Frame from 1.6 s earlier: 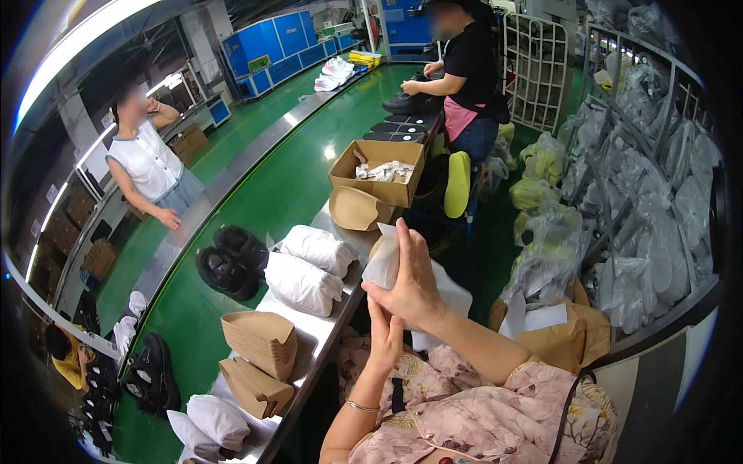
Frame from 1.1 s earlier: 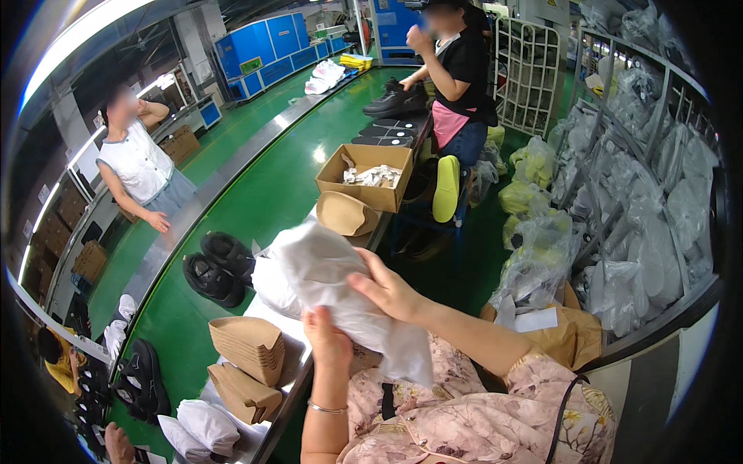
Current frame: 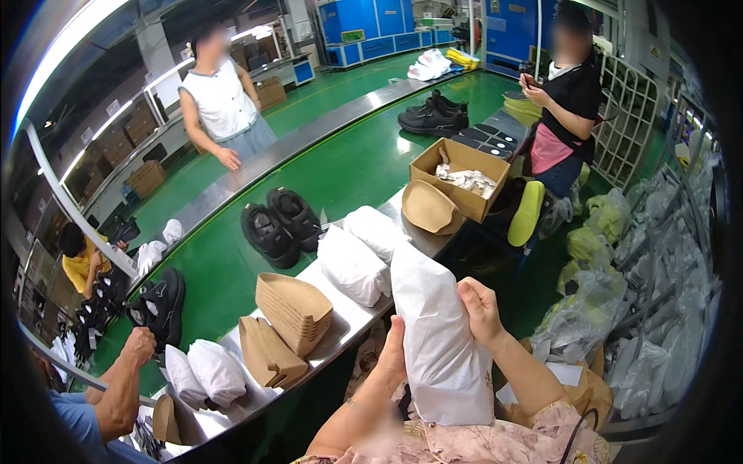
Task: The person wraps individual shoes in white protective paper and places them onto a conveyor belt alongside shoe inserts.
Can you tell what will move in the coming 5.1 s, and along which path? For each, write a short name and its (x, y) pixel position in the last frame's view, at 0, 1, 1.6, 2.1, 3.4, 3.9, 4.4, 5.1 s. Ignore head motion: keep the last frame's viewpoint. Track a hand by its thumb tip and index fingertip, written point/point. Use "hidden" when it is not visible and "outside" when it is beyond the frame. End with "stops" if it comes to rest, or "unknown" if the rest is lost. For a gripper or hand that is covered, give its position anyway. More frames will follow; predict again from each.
shoe form wrapped in white paper: (437, 334) (423, 327) (381, 313) (405, 325) (402, 291) (401, 281) (395, 299) (413, 325)
left hand: (389, 316)/(429, 314) (386, 329)/(414, 309) (330, 333)/(368, 292) (380, 356)/(405, 318) (383, 297)/(406, 276) (391, 304)/(422, 278) (362, 318)/(410, 277) (436, 374)/(437, 301)
right hand: (460, 287)/(451, 301) (451, 300)/(433, 305) (414, 286)/(403, 282) (438, 311)/(421, 306) (442, 335)/(461, 306) (449, 319)/(453, 317) (479, 306)/(443, 295) (454, 314)/(438, 307)

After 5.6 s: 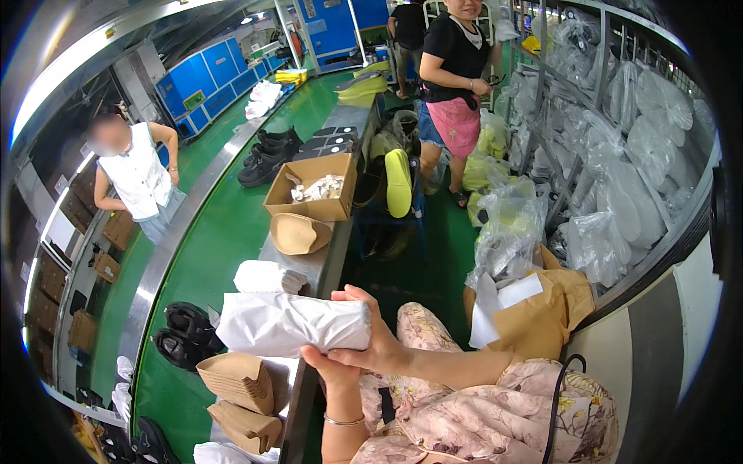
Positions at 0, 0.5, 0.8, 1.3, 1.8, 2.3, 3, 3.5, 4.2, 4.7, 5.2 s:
shoe form wrapped in white paper: (295, 324) (292, 339) (301, 319) (330, 320) (283, 270) (274, 283) (270, 278) stops
brown cardboard shoe form: (298, 233) (298, 233) (298, 233) (298, 233) (298, 233) (298, 233) (301, 231) (314, 231) (291, 188) (381, 291) (389, 334)
left hand: (296, 352)/(316, 304) (298, 394)/(303, 321) (303, 365)/(336, 319) (309, 348)/(275, 336) (237, 248)/(252, 261) (253, 266)/(255, 278) (301, 205)/(301, 216) (309, 216)/(317, 219) (303, 191)/(304, 187) (361, 296)/(372, 287) (374, 328)/(380, 329)
right hand: (334, 360)/(349, 290) (333, 376)/(344, 322) (340, 356)/(360, 304) (382, 335)/(380, 298) (311, 290)/(321, 249) (285, 301)/(295, 268) (321, 209)/(320, 206) (331, 215)/(324, 217) (327, 204)/(324, 203) (402, 311)/(403, 274) (484, 304)/(486, 301)

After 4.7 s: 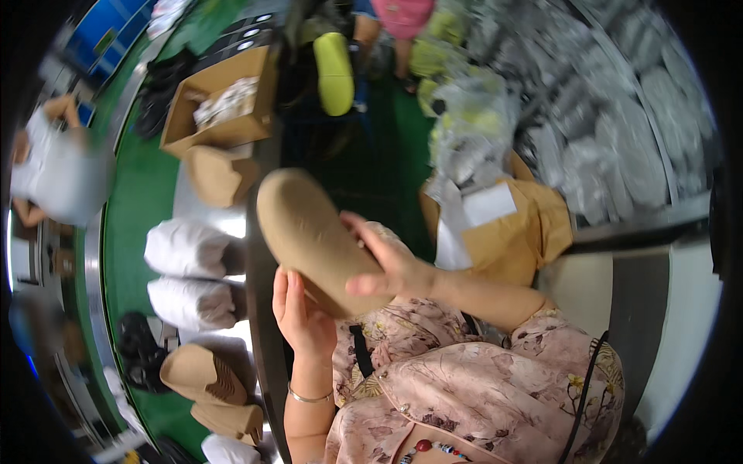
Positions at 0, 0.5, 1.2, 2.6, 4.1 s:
brown cardboard shoe form: (319, 244) (343, 271) (344, 246) (309, 271) (283, 285)
white wrapping paper sheet: (481, 209) (481, 209) (471, 213) (327, 326) (315, 313)
left hand: (291, 274)/(303, 254) (321, 280)/(328, 277) (337, 255)/(345, 254) (295, 294)/(296, 274) (273, 288)/(266, 272)
right hand: (352, 290)/(346, 214) (444, 208)/(446, 203) (483, 186)/(481, 187) (286, 305)/(244, 307) (236, 295)/(189, 227)

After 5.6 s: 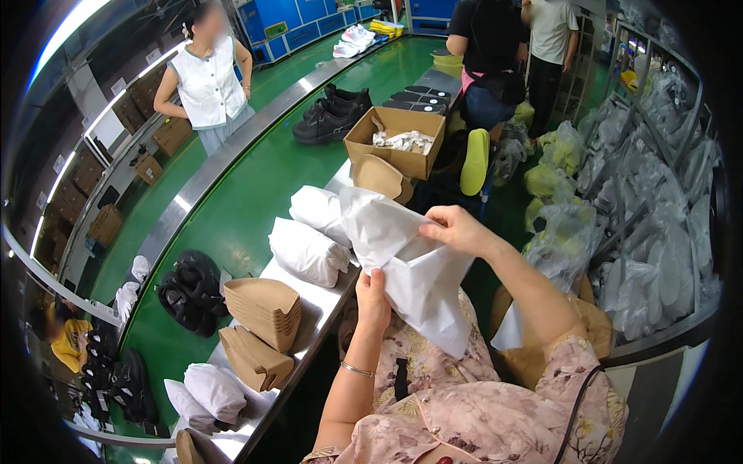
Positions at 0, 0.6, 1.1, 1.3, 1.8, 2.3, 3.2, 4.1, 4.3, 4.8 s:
brown cardboard shoe form: (395, 249) (389, 250) (383, 249) (382, 248) (378, 234) (354, 191) (329, 103) (457, 204) (441, 240) (456, 260)
white wrapping paper sheet: (406, 261) (398, 262) (387, 260) (389, 256) (380, 237) (354, 191) (329, 103) (457, 204) (441, 240) (456, 260)
white wrapping paper sheet: (511, 328) (511, 328) (511, 328) (511, 328) (511, 328) (511, 328) (511, 328) (511, 328) (511, 328) (543, 283)
left hand: (374, 270)/(383, 254) (378, 269)/(378, 258) (354, 266)/(394, 249) (362, 260)/(397, 245) (360, 234)/(389, 219) (334, 187)/(365, 173) (322, 92)/(340, 103) (453, 206)/(465, 224) (438, 241)/(444, 255) (457, 269)/(454, 270)
right hand: (421, 229)/(424, 229) (429, 236)/(434, 230) (420, 225)/(397, 232) (408, 220)/(398, 220) (425, 271)/(425, 229) (406, 225)/(415, 206) (371, 120)/(377, 120) (525, 314)/(526, 314) (511, 321)/(513, 324) (533, 316)/(535, 311)

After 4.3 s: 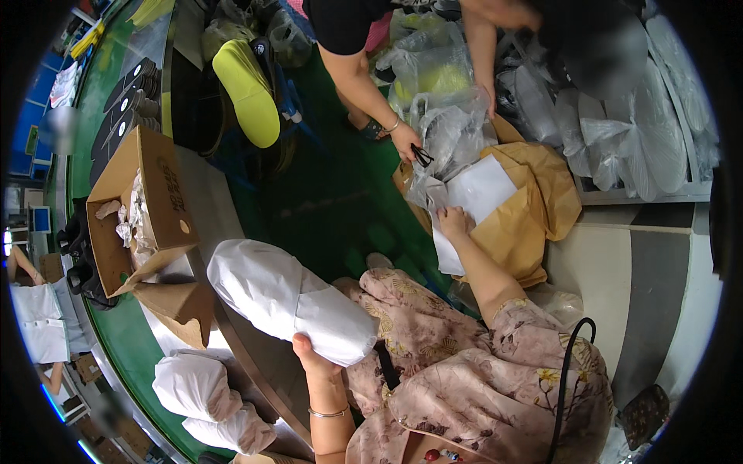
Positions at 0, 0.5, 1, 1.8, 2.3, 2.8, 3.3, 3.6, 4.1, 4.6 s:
brown cardboard shoe form: (294, 302) (332, 293) (339, 292) (315, 367) (308, 366) (322, 366) (321, 399) (324, 394) (304, 392) (317, 419)
white wrapping paper sheet: (294, 302) (332, 293) (291, 273) (266, 357) (255, 345) hidden hidden hidden hidden hidden
white wrapping paper sheet: (476, 200) (458, 236) (418, 346) (368, 402) (364, 394) (370, 397) (396, 420) (409, 413) (346, 417) (339, 445)
left hand: (293, 337)/(314, 295) (345, 323)/(341, 291) (381, 315)/(374, 293) (352, 395)/(357, 358) (356, 367)/(327, 337) (371, 378)/(336, 348) (318, 414)/(251, 436) (258, 416)/(254, 414) (321, 426)/(301, 365) (312, 456)/(301, 387)
right hand: (440, 212)/(444, 210) (467, 212)/(464, 203) (398, 385)/(375, 381) (362, 397)/(347, 382) (313, 387)/(283, 365) (314, 398)/(264, 364) (270, 367)/(216, 375) (299, 375)/(240, 390) (279, 395)/(245, 426) (340, 422)/(305, 397)

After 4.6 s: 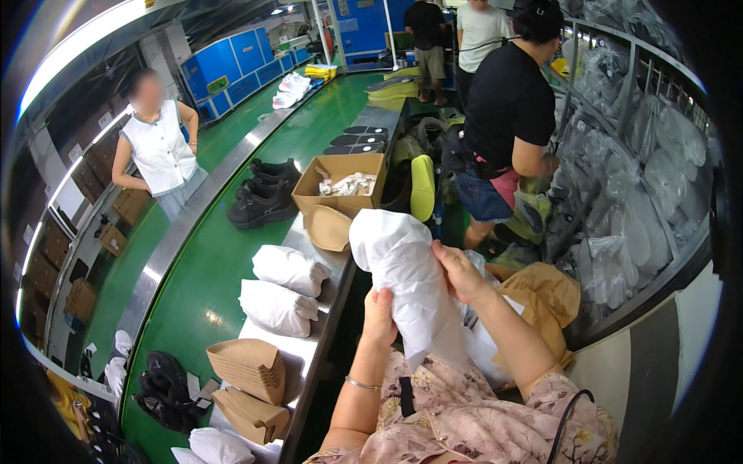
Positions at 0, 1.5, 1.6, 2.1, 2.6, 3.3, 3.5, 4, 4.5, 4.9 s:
brown cardboard shoe form: (404, 273) (382, 266) (383, 265) (373, 263) (365, 265) (374, 264) (369, 265) (374, 266) (342, 190) (321, 165)
white wrapping paper sheet: (409, 282) (382, 266) (383, 265) (373, 263) (365, 265) (374, 264) (369, 265) (374, 266) (342, 190) (321, 165)
left hand: (381, 292)/(396, 274) (348, 256)/(375, 242) (348, 259)/(374, 243) (338, 269)/(366, 241) (328, 273)/(361, 238) (338, 271)/(376, 237) (335, 271)/(372, 240) (338, 270)/(374, 240) (321, 191)/(341, 172) (306, 160)/(322, 158)
right hand: (432, 246)/(412, 254) (421, 278)/(432, 262) (421, 273)/(430, 264) (415, 267)/(416, 266) (407, 270)/(403, 265) (414, 280)/(414, 249) (407, 279)/(409, 254) (404, 275)/(421, 262) (402, 205)/(390, 190) (365, 175)/(356, 171)

